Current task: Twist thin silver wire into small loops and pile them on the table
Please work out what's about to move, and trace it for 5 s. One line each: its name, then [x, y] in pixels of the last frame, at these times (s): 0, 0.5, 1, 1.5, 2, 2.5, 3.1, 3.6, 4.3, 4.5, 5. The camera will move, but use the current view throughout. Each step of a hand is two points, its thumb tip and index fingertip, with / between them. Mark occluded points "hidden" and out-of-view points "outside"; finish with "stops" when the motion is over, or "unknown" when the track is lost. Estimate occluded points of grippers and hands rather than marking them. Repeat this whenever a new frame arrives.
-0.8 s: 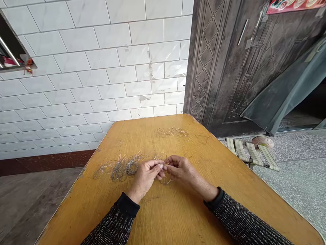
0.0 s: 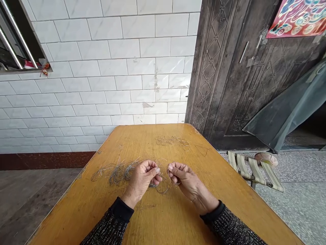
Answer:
left hand: [160, 168]/[157, 169] [162, 163]/[158, 165] [166, 167]/[161, 168] [163, 166]/[158, 167] [166, 171]/[162, 170] [166, 172]/[163, 171] [165, 173]/[165, 175] [166, 171]/[165, 174] [167, 173]/[167, 169] stops
right hand: [168, 167]/[171, 175] [169, 163]/[173, 172] [168, 164]/[173, 172] [167, 166]/[169, 171] [166, 167]/[168, 173] [167, 167]/[168, 172] [165, 169]/[165, 175] [166, 167]/[165, 167] [167, 167]/[169, 176] stops

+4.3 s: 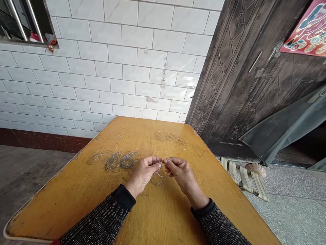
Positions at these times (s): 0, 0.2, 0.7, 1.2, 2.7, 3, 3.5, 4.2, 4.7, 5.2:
left hand: [164, 165]/[164, 162] [165, 166]/[166, 162] [165, 166]/[166, 161] [161, 160]/[160, 157] [152, 152]/[154, 157] [150, 154]/[154, 157] [160, 161]/[152, 162] [160, 163]/[148, 161] [160, 162]/[147, 160] [163, 166]/[159, 154]
right hand: [165, 159]/[165, 168] [164, 160]/[166, 169] [165, 160]/[165, 167] [163, 163]/[162, 167] [161, 165]/[163, 160] [161, 166]/[161, 162] [161, 164]/[161, 161] [159, 166]/[158, 162] [158, 166]/[158, 161] [165, 159]/[165, 163]

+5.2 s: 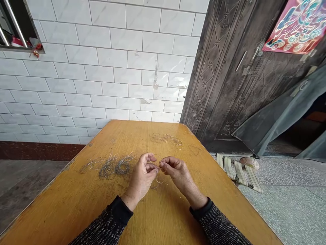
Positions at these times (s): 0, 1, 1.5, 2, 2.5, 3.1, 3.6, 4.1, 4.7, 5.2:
thin silver wire piece: [159, 173] [159, 171] [158, 174] [154, 179] [156, 180] [162, 183] [157, 184] [161, 186] [155, 174] [155, 171]
left hand: [159, 169]/[154, 157] [159, 169]/[158, 165] [161, 169]/[159, 168] [158, 167]/[156, 165] [161, 170]/[159, 170] [164, 173]/[160, 173] [164, 173]/[160, 172] [167, 175]/[162, 177] [158, 166]/[154, 166] [156, 165]/[152, 165]
right hand: [160, 163]/[161, 167] [164, 160]/[165, 160] [166, 165]/[161, 157] [160, 169]/[157, 159] [163, 163]/[158, 164] [165, 163]/[166, 174] [164, 163]/[165, 176] [164, 164]/[164, 175] [160, 163]/[163, 174] [159, 170]/[162, 176]

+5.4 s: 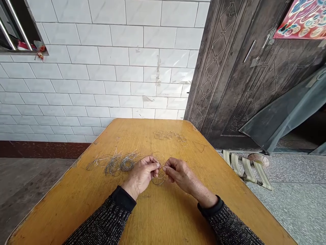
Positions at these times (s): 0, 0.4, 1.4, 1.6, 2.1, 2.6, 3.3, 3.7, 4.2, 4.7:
thin silver wire piece: [160, 169] [161, 172] [165, 174] [166, 174] [169, 182] [168, 182] [170, 184] [166, 176] stops
left hand: [162, 165]/[157, 164] [163, 166]/[161, 164] [169, 172]/[169, 174] [169, 170]/[168, 172] [172, 177]/[170, 179] [170, 174]/[171, 176] [169, 175]/[173, 177] [168, 170]/[168, 170] [169, 171]/[167, 173] [168, 173]/[167, 174]
right hand: [163, 168]/[167, 174] [163, 168]/[167, 174] [168, 161]/[170, 164] [167, 159]/[169, 163] [166, 162]/[163, 159] [166, 161]/[164, 163] [166, 161]/[163, 162] [167, 159]/[166, 157] [167, 160]/[169, 164] [168, 171]/[168, 165]

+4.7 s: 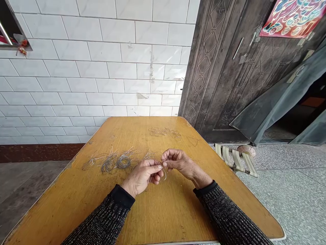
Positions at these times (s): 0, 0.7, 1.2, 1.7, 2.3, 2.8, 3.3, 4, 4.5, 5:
thin silver wire piece: [162, 171] [163, 174] [158, 168] stops
left hand: [164, 167]/[163, 169] [164, 170]/[164, 173] [158, 161]/[157, 161] [158, 162]/[158, 161] [159, 162]/[158, 163] [157, 163]/[158, 161] [155, 161]/[155, 160] [156, 159]/[155, 163] [158, 162]/[157, 166] [159, 161]/[156, 163]
right hand: [163, 165]/[164, 160] [162, 167]/[163, 164] [160, 163]/[161, 164] [160, 161]/[162, 162] [160, 161]/[160, 161] [160, 160]/[161, 158] [160, 159]/[161, 157] [158, 158]/[161, 163] stops

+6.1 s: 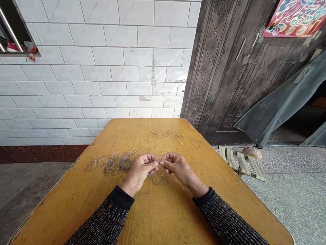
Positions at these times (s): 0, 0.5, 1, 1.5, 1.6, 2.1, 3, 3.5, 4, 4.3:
left hand: [159, 163]/[157, 162] [159, 161]/[157, 160] [159, 161]/[156, 161] [157, 158]/[157, 158] [157, 158]/[155, 160] [159, 160]/[157, 161] [167, 168]/[165, 169] [164, 162]/[162, 162] [160, 160]/[159, 159] [162, 161]/[159, 162]
right hand: [159, 162]/[161, 163] [160, 163]/[163, 168] [159, 163]/[163, 168] [160, 166]/[164, 170] [160, 167]/[164, 171] [161, 166]/[165, 170] [162, 157]/[166, 164] [160, 160]/[165, 166] [160, 160]/[161, 163] [160, 160]/[162, 164]

